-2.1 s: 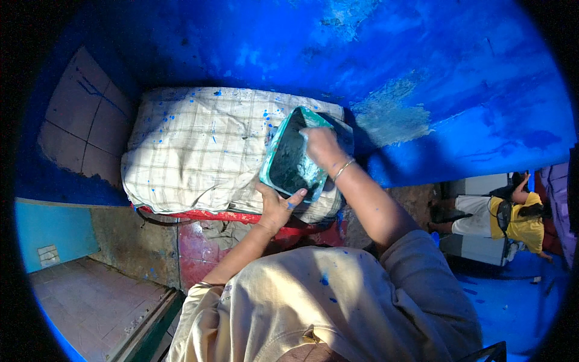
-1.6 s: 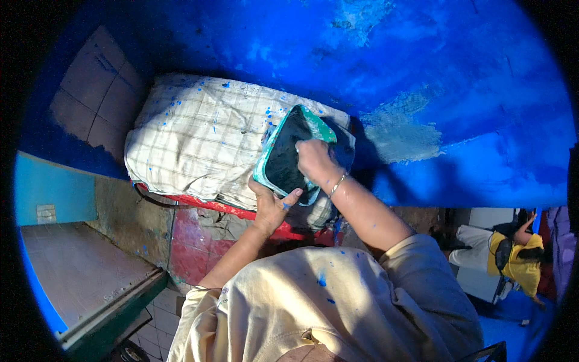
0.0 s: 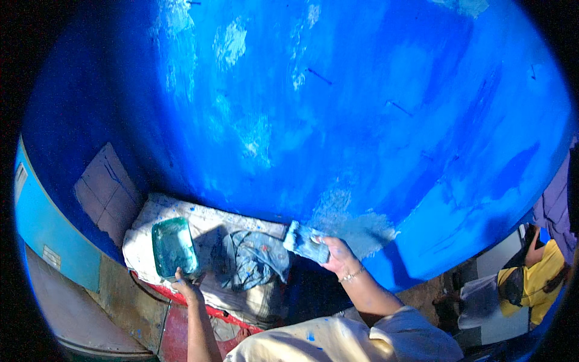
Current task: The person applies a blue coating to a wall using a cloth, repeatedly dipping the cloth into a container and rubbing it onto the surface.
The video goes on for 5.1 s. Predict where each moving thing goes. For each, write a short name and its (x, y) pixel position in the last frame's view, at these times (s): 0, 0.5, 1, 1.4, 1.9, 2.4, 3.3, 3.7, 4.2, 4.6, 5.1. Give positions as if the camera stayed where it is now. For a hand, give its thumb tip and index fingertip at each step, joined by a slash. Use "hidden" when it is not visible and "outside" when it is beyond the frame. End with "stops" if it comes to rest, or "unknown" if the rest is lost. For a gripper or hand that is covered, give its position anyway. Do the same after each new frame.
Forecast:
blue-coated flat scraper: (306, 243) (335, 241) (359, 226) (353, 233) (345, 223) (349, 216) (347, 210) (376, 110) outside outside outside
left hand: (179, 269)/(181, 270) (187, 268)/(172, 274) (216, 283)/(194, 287) (217, 291)/(200, 288) (251, 97)/(244, 70) outside outside (264, 94)/(235, 53) unknown
right hand: (316, 238)/(302, 232) (344, 238)/(335, 231) (369, 227)/(360, 219) (362, 234)/(353, 223) (353, 222)/(343, 209) (355, 236)/(358, 215) (353, 228)/(355, 210) (389, 110)/(373, 88) outside outside outside

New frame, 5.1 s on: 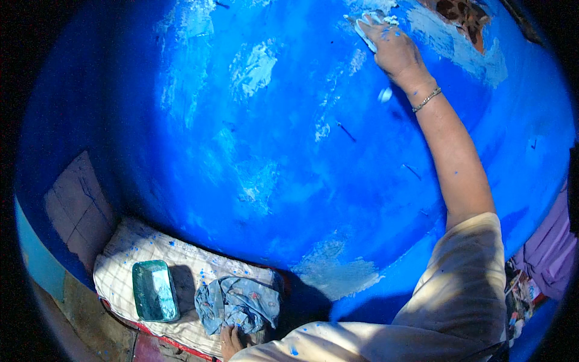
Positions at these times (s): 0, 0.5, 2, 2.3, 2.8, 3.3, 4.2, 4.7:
blue-coated flat scraper: (373, 26) (375, 57) hidden outside hidden hidden hidden hidden
right hand: (382, 39)/(359, 21) (394, 65)/(355, 38) outside (327, 3)/outside (383, 0)/(387, 0) outside outside outside

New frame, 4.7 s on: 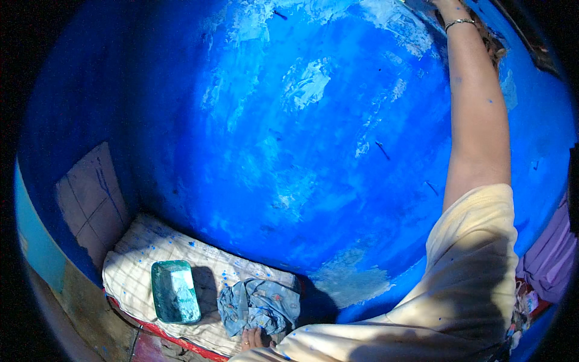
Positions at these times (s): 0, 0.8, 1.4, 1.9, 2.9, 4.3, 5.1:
blue-coated flat scraper: hidden (367, 8) (379, 12) hidden hidden (404, 29) (353, 23)
right hand: outside (367, 15)/(362, 9) (383, 19)/(377, 15) (441, 17)/(440, 19) (429, 18)/(431, 21) (399, 42)/(390, 35) (395, 9)/(391, 10)

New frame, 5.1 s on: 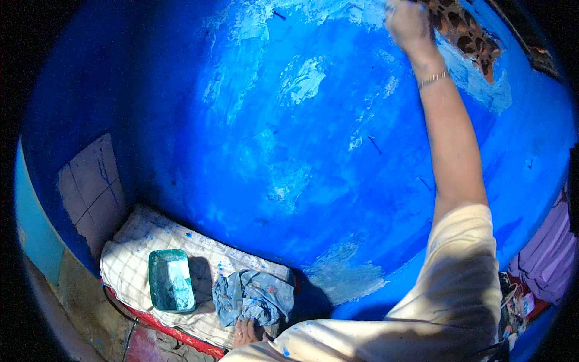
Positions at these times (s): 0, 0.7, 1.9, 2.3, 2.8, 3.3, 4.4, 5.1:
blue-coated flat scraper: (347, 25) (301, 26) hidden hidden outside outside (362, 10) hidden
right hand: (387, 12)/(383, 13) (290, 36)/(291, 36) (322, 12)/(321, 13) outside outside outside (371, 3)/(387, 4) (302, 25)/(302, 19)

